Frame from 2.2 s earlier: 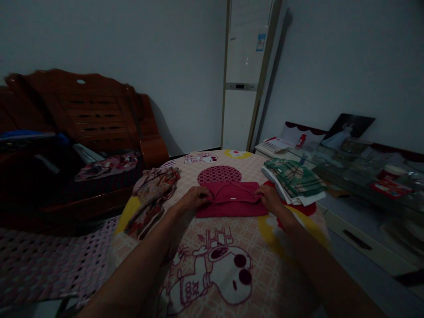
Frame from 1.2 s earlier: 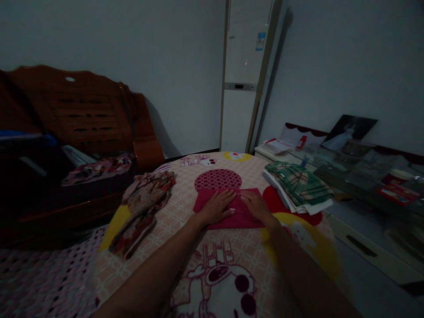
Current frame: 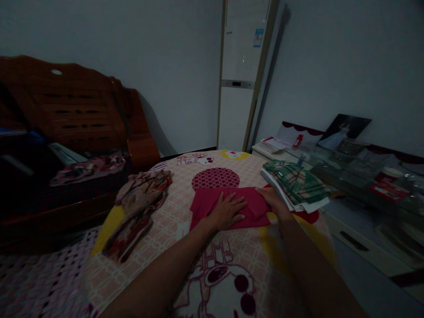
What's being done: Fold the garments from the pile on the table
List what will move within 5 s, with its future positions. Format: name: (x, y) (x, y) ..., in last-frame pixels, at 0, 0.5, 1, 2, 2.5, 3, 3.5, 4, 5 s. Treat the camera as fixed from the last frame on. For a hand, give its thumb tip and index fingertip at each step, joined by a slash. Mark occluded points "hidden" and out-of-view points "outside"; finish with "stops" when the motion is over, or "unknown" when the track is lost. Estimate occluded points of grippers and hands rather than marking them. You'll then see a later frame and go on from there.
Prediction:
magenta shirt: (233, 207) (231, 207) (231, 208) (226, 209) (226, 210) (226, 210) (225, 210) (230, 209) (281, 173)
left hand: (246, 217)/(248, 204) (246, 218)/(249, 207) (246, 219)/(250, 206) (196, 188)/(196, 188) (200, 189)/(200, 188) (200, 192)/(201, 189) (199, 191)/(202, 190) (199, 195)/(198, 193) (249, 143)/(247, 142)

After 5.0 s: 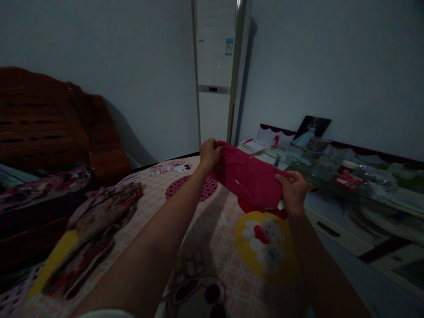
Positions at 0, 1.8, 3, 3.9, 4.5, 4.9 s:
magenta shirt: (249, 176) (265, 180) stops
pink and red floral shirt: (96, 228) hidden (195, 210) (185, 207) (189, 205) (189, 201)
right hand: (277, 174)/(283, 175) (224, 203)/(221, 201) (229, 191)/(227, 191) (223, 195)/(222, 189) (238, 191)/(238, 188) (247, 187)/(247, 187)

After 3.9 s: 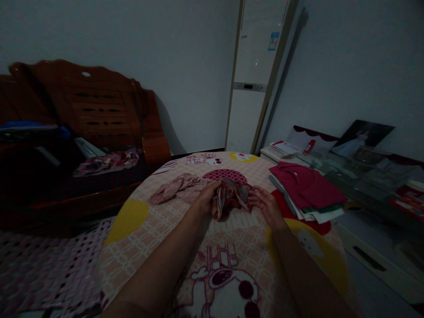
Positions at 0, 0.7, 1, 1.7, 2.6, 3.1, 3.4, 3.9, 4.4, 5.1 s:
pink and red floral shirt: (227, 198) (230, 197) (227, 193) (222, 210) (217, 213) (216, 212) (223, 214) (229, 217) (229, 219) (227, 211)
left hand: (223, 181)/(224, 186) (218, 191)/(218, 189) (188, 178)/(192, 175) (205, 193)/(209, 189) (186, 186)/(185, 186) (192, 180)/(192, 177) (213, 188)/(213, 186) (227, 195)/(237, 187) (235, 200)/(239, 194) (202, 172)/(199, 175)
right hand: (257, 193)/(254, 187) (271, 192)/(270, 189) (280, 190)/(279, 189) unknown

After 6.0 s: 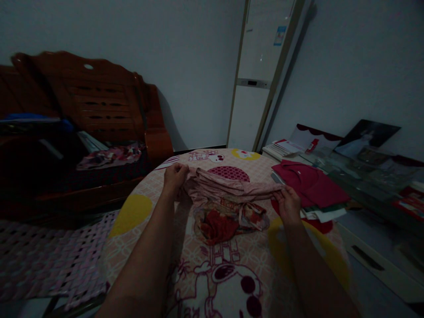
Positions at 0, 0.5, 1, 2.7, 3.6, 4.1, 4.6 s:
pink and red floral shirt: (229, 202) (230, 217) (225, 224) (238, 197) (235, 188) (224, 235) (217, 193)
left hand: (187, 167)/(186, 171) (227, 183)/(227, 182) (230, 190)/(232, 192) unknown
right hand: (281, 188)/(282, 187) (273, 187)/(273, 185) (245, 195)/(242, 190) (269, 188)/(265, 185) unknown

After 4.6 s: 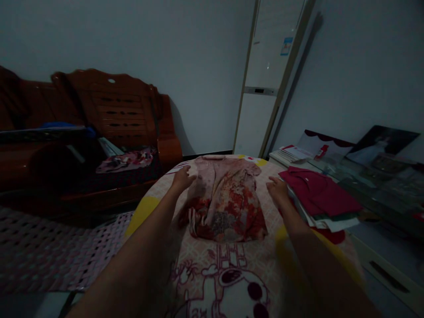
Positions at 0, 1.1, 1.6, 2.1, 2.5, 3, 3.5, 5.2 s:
pink and red floral shirt: (224, 199) (223, 199) (225, 200) (225, 198) (232, 205) (236, 210) (235, 209) (231, 209)
left hand: (195, 176)/(192, 169) (180, 207)/(178, 213) (179, 207)/(177, 212) unknown
right hand: (267, 184)/(267, 179) (249, 233)/(253, 234) (288, 220)/(286, 222) (283, 221)/(280, 217) (328, 227)/(324, 219) (331, 233)/(329, 223) (236, 233)/(235, 233) (238, 235)/(235, 237)

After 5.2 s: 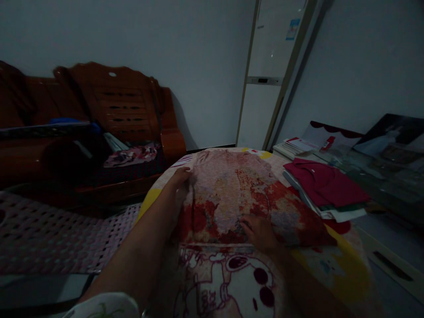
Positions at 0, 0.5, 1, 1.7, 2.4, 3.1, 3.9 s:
left hand: (193, 174)/(192, 170) (193, 205)/(191, 198) (187, 219)/(180, 196) (201, 221)/(205, 213) (233, 242)/(240, 239) (231, 248)/(236, 250) (277, 242)/(283, 227)
right hand: (243, 224)/(239, 226) (244, 224)/(239, 223) (244, 223)/(241, 222) (243, 224)/(240, 223) (266, 244)/(264, 245) (273, 248)/(266, 250) (281, 189)/(277, 193)

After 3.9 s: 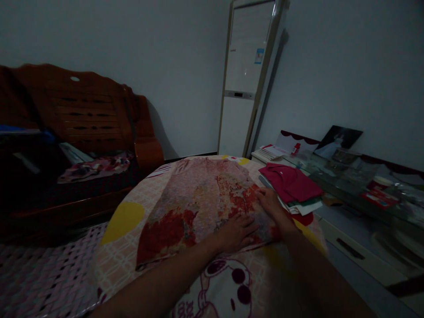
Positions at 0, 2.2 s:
right hand: (256, 192)/(254, 196) (245, 187)/(243, 184)

